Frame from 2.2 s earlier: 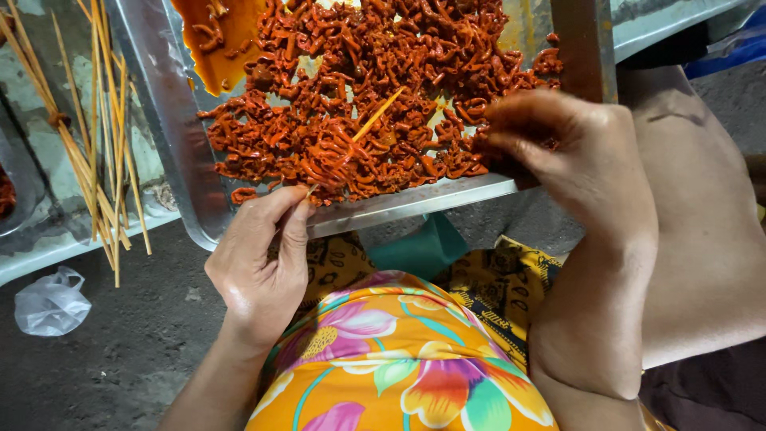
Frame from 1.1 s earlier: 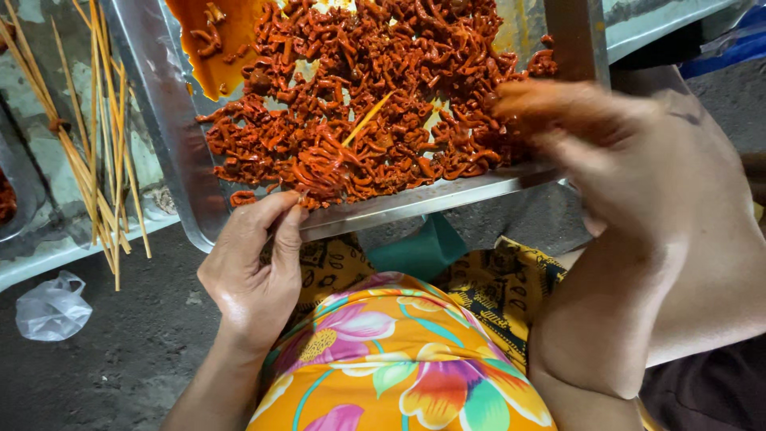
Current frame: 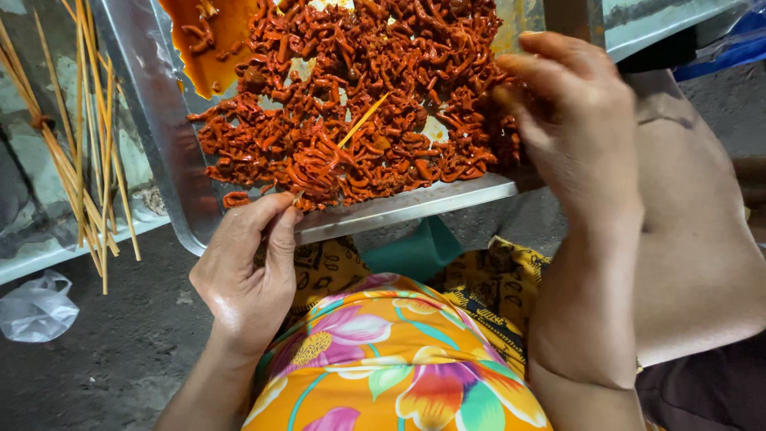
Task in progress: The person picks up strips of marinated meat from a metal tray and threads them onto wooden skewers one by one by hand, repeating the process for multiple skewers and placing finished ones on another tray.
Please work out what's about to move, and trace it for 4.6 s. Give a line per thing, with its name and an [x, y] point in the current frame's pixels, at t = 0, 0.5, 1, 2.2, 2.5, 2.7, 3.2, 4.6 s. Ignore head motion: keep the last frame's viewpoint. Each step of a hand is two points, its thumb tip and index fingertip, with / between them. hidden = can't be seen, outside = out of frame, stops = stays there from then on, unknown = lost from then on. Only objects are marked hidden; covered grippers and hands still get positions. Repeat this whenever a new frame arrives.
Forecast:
wooden skewer partly threaded with meat: [335, 150] [335, 151] [338, 148] [342, 148] [343, 150] [345, 149] [345, 147] [380, 166]
left hand: [290, 212]/[283, 199] [291, 212]/[282, 199] [291, 210]/[281, 197] [294, 208]/[285, 198] [296, 208]/[286, 195] [296, 209]/[286, 196] [295, 207]/[285, 197] [322, 225]/[315, 212]
right hand: [508, 96]/[512, 62] [507, 137]/[522, 109] [530, 110]/[518, 79] [522, 89]/[517, 62] [482, 111]/[481, 90] [516, 118]/[517, 98] [484, 91]/[487, 76] [472, 112]/[466, 90]

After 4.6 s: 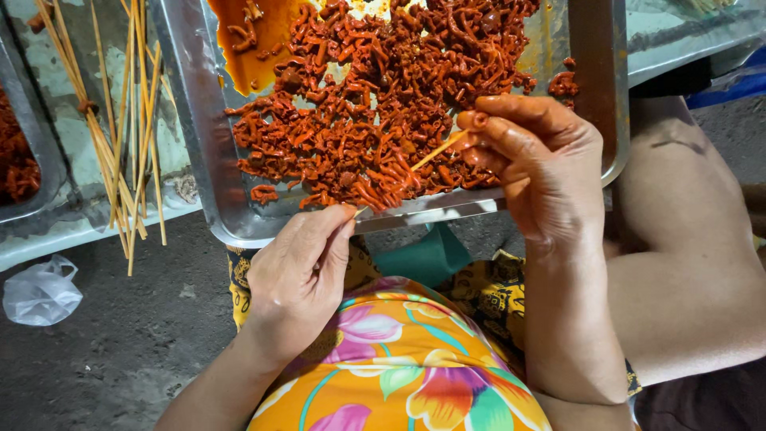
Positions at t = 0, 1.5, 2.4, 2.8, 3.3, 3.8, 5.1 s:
wooden skewer partly threaded with meat: [409, 171] [402, 170] [409, 177] [407, 179] [418, 174] [412, 158] [408, 146]
strip of red marinated meat: [474, 125] [463, 121] [469, 134] [461, 150] [413, 168] hidden hidden
left hand: [350, 224]/[345, 211] [342, 225]/[336, 212] [348, 225]/[343, 213] [347, 222]/[342, 206] [356, 228]/[352, 212] [350, 211]/[346, 200] [348, 201]/[343, 190]
right hand: [500, 125]/[495, 104] [475, 134]/[470, 105] [497, 134]/[476, 130] [484, 144]/[470, 139] [439, 181]/[433, 173] [607, 122]/[596, 104] [540, 149]/[548, 128]

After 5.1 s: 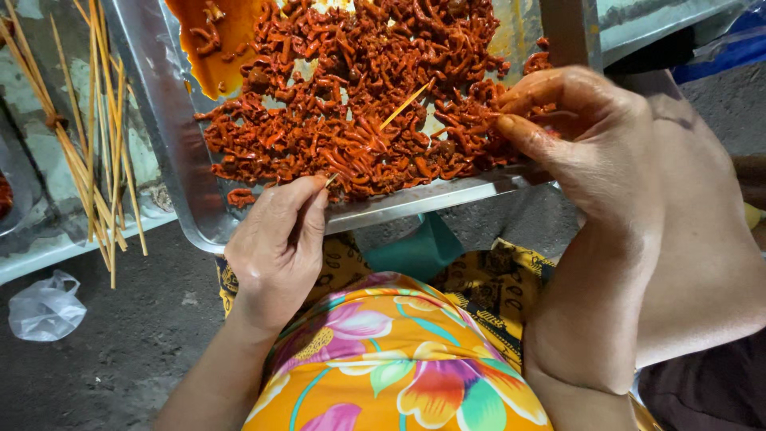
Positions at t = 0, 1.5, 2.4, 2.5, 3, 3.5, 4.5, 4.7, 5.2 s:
wooden skewer partly threaded with meat: [377, 133] [356, 123] [356, 136] [357, 136] [370, 149] [376, 154] [379, 138] stops
strip of red marinated meat: hidden hidden hidden hidden [431, 105] [432, 105] [428, 79] [432, 85] [426, 90]
left hand: [322, 191]/[315, 181] [311, 184]/[304, 171] [313, 196]/[306, 180] [313, 195]/[306, 180] [320, 205]/[314, 190] [321, 211]/[317, 197] [321, 207]/[312, 188] stops
right hand: [509, 127]/[515, 106] [461, 127]/[450, 97] [464, 131]/[459, 109] [460, 127]/[456, 107] [448, 122]/[440, 103] [461, 105]/[454, 89] [470, 98]/[455, 76] [469, 98]/[458, 78] [453, 109]/[451, 83]

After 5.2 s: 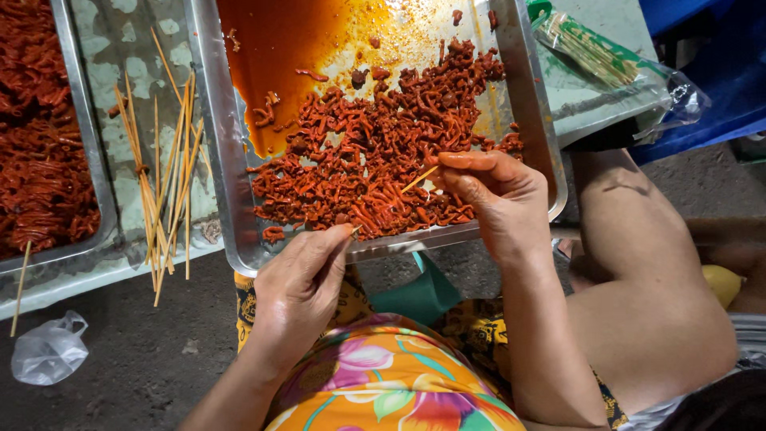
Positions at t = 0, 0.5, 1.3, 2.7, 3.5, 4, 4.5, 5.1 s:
wooden skewer partly threaded with meat: [395, 198] [397, 193] [392, 185] [395, 184] [391, 185] [386, 182] [383, 180] [323, 191]
strip of red marinated meat: [431, 162] [399, 172] hidden hidden hidden hidden hidden hidden
left hand: [348, 247]/[347, 231] [350, 241]/[346, 227] [346, 231]/[342, 220] [348, 229]/[344, 217] [345, 231]/[341, 220] [339, 232]/[335, 220] [339, 228]/[335, 216] [311, 256]/[303, 224]
right hand: [452, 176]/[450, 158] [426, 193]/[422, 180] [561, 153]/[568, 132] [476, 189]/[474, 177] [476, 184]/[468, 167] [452, 187]/[447, 168] [455, 158]/[459, 143] [440, 143]/[451, 130]

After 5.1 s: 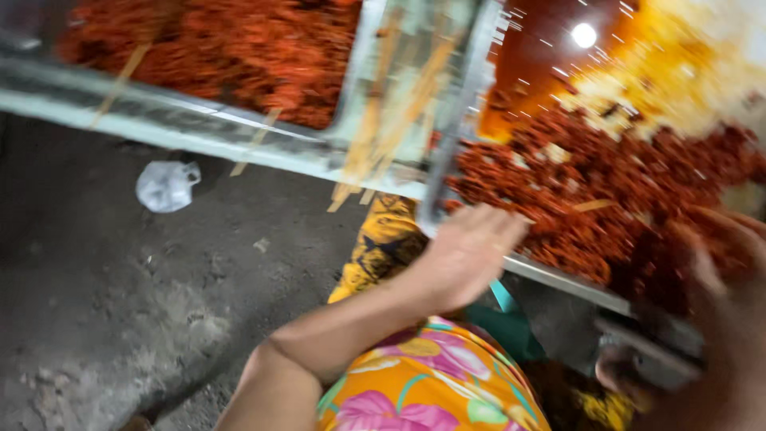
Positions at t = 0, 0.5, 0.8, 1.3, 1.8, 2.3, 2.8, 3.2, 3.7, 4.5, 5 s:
wooden skewer partly threaded with meat: [572, 210] hidden hidden hidden hidden hidden hidden hidden [665, 266] [642, 255] [636, 220]
wooden skewer loaded with meat: [256, 140] [256, 140] [287, 144] [301, 134] [154, 83] [154, 83] [154, 83] hidden hidden hidden hidden
handful of marinated meat strips: [299, 78] [299, 78] [299, 78] [299, 78] [299, 78] [321, 59] [323, 37] [568, 41] outside [679, 222] [727, 243]
left hand: [507, 252]/[524, 223] [575, 274]/[589, 248] [612, 296]/[623, 273] [612, 312]/[616, 303] [580, 295]/[569, 292] [612, 333]/[614, 325] [589, 342]/[602, 321] [556, 289]/[562, 272] [592, 277]/[611, 263] [578, 266]/[604, 249] [564, 239]/[581, 232]
right hand: [681, 236]/[697, 231] [492, 109]/[494, 92] [353, 125]/[320, 106] [329, 112]/[324, 108] unknown

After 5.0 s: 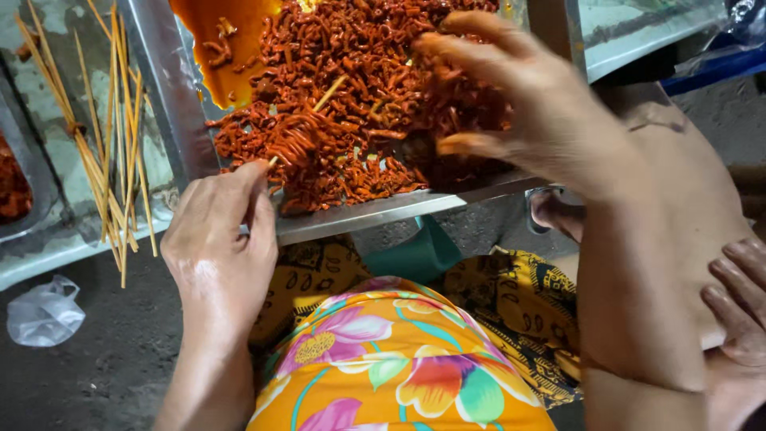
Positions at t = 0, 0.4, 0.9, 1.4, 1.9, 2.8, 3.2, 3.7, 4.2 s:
wooden skewer partly threaded with meat: [308, 119] [325, 132] [327, 134] [332, 136] [343, 135] [373, 147] [376, 147] [375, 149] [377, 160]
strip of red marinated meat: hidden hidden hidden [382, 130] [412, 97] [425, 98] [422, 97] [418, 101] [418, 132]
left hand: [262, 188]/[259, 175] [277, 199]/[274, 181] [279, 198]/[275, 181] [280, 198]/[274, 184] [285, 199]/[278, 184] [309, 211]/[305, 193] [311, 212]/[307, 194] [304, 222]/[305, 195] [307, 219]/[309, 194]
right hand: [453, 139]/[433, 52] [459, 132]/[457, 74] [488, 137]/[482, 73] [406, 140]/[403, 125] [431, 113]/[426, 99] [457, 109]/[445, 95] [455, 108]/[446, 95] [445, 117]/[457, 98] [449, 131]/[442, 114]

